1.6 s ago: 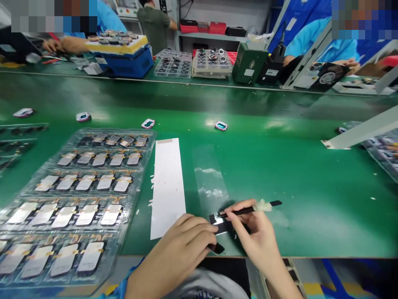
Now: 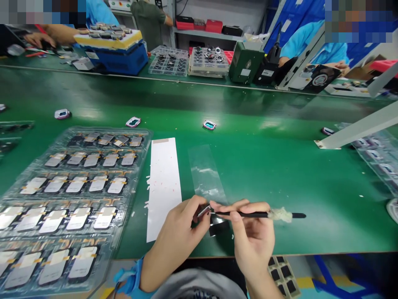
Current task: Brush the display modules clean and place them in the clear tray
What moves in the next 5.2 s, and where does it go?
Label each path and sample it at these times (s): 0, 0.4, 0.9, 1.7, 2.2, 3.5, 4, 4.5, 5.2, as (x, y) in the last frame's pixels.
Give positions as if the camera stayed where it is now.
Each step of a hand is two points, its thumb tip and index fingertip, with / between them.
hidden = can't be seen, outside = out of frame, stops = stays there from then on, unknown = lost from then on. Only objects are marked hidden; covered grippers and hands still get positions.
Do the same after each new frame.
black tweezers with taped handle: (259, 215) (259, 221) (256, 223) (253, 224) (252, 223) (252, 226) (252, 221) (251, 220) (250, 223)
small display module: (202, 212) (195, 210) (199, 205) stops
left hand: (204, 212)/(208, 212) (202, 204)/(211, 197) (204, 204)/(210, 181) (200, 205)/(207, 180) stops
right hand: (235, 210)/(242, 213) (227, 210)/(237, 216) (224, 207)/(233, 213) (220, 209)/(231, 214) (220, 209)/(229, 214) (220, 211)/(230, 215) (221, 208)/(229, 213) (221, 207)/(228, 212) (218, 210)/(225, 214)

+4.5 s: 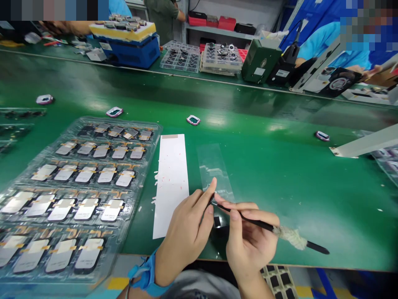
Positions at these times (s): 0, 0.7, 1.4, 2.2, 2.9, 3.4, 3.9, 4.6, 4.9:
black tweezers with taped handle: (270, 228) (268, 231) (270, 228) (279, 237) (261, 231) (249, 228) (274, 205) (253, 210) (270, 214)
small display module: (210, 202) (209, 203) (209, 204) (205, 211) (82, 128) stops
small display module: (67, 148) (67, 148) (67, 148) (67, 148) (67, 148) (64, 148) (122, 193) (221, 239) (217, 233)
left hand: (209, 206)/(217, 179) (209, 207)/(216, 180) (210, 204)/(217, 181) (198, 225)/(210, 199) (87, 123)/(82, 124) (79, 147)/(71, 149) (128, 192)/(119, 194) (216, 238)/(219, 242) (213, 231)/(217, 234)
right hand: (234, 210)/(245, 216) (231, 213)/(242, 218) (234, 212)/(245, 218) (238, 214)/(253, 221) unknown

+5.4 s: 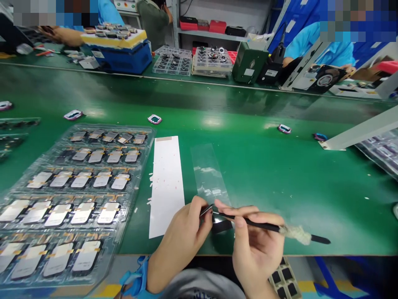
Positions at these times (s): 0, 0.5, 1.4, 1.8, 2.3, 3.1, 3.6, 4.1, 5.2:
black tweezers with taped handle: (270, 227) (258, 223) (255, 219) (254, 220) (254, 221) (253, 224) (264, 228) (235, 218) (236, 219)
small display module: (206, 211) (201, 207) (201, 203) (202, 202) (201, 203) (202, 203) (194, 209) (62, 153) (63, 153)
left hand: (207, 212)/(209, 215) (205, 207)/(213, 184) (201, 207)/(209, 181) (201, 206)/(209, 181) (202, 208)/(209, 181) (202, 205)/(209, 181) (191, 218)/(202, 199) (69, 144)/(67, 148) (72, 152)/(65, 150)
right hand: (237, 214)/(248, 220) (227, 212)/(238, 216) (225, 208)/(235, 213) (224, 208)/(234, 212) (224, 209)/(233, 214) (222, 211)/(229, 216) (228, 211)/(239, 216) (216, 209)/(229, 216) (217, 211)/(231, 215)

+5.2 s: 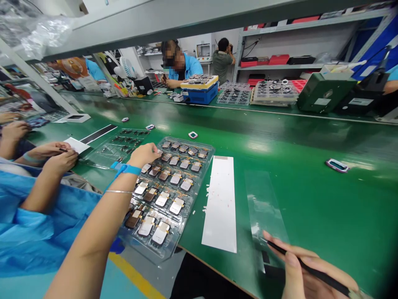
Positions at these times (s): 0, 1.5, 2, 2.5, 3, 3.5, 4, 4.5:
black tweezers with taped handle: (314, 272) (342, 275) (324, 270) (322, 269) (338, 275) outside (345, 278) (343, 275)
small display module: (166, 157) (255, 251) (266, 276) (268, 278) (265, 269) (260, 241) (256, 231) (257, 230)
left hand: (161, 154)/(157, 152) (256, 253)/(258, 258) (262, 273)/(268, 276) (263, 273)/(267, 278) (262, 266)/(267, 272) (268, 243)/(278, 244) (260, 234)/(266, 210) (258, 234)/(265, 208)
right hand: (284, 250)/(305, 265) (298, 258)/(307, 259) (291, 261)/(296, 259) (291, 261)/(296, 260) (306, 261)/(315, 264) (314, 264)/(338, 278) (295, 246)/(312, 257) (293, 244)/(310, 254)

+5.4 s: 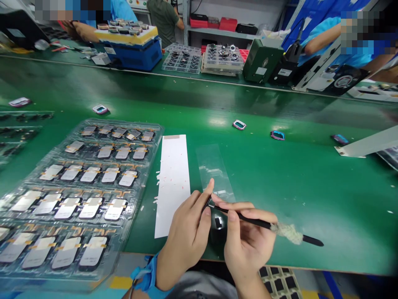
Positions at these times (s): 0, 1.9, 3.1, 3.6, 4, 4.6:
black tweezers with taped handle: (266, 225) (256, 229) (278, 233) (256, 214) (257, 216) (265, 216)
small display module: (207, 203) (77, 168) hidden (92, 147) stops
small display module: (106, 151) (106, 151) (100, 152) (227, 252) (224, 244) (213, 222)
left hand: (206, 206)/(214, 181) (82, 174)/(88, 170) (106, 158)/(109, 155) (225, 257)/(229, 255) (221, 245)/(228, 246) (211, 223)/(211, 232)
right hand: (233, 210)/(244, 216) (236, 216)/(252, 223) (246, 214)/(260, 222) (238, 215)/(241, 213) (237, 218)/(240, 216) (257, 212)/(257, 213)

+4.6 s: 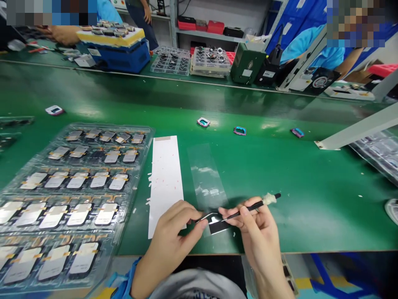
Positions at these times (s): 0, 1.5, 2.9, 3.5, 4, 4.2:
small display module: (204, 218) (195, 202) (196, 200) stops
left hand: (202, 218)/(202, 227) (199, 200)/(205, 175) stops
right hand: (243, 204)/(245, 206) (221, 201)/(229, 205) (220, 199)/(227, 202) (220, 200)/(227, 204) stops

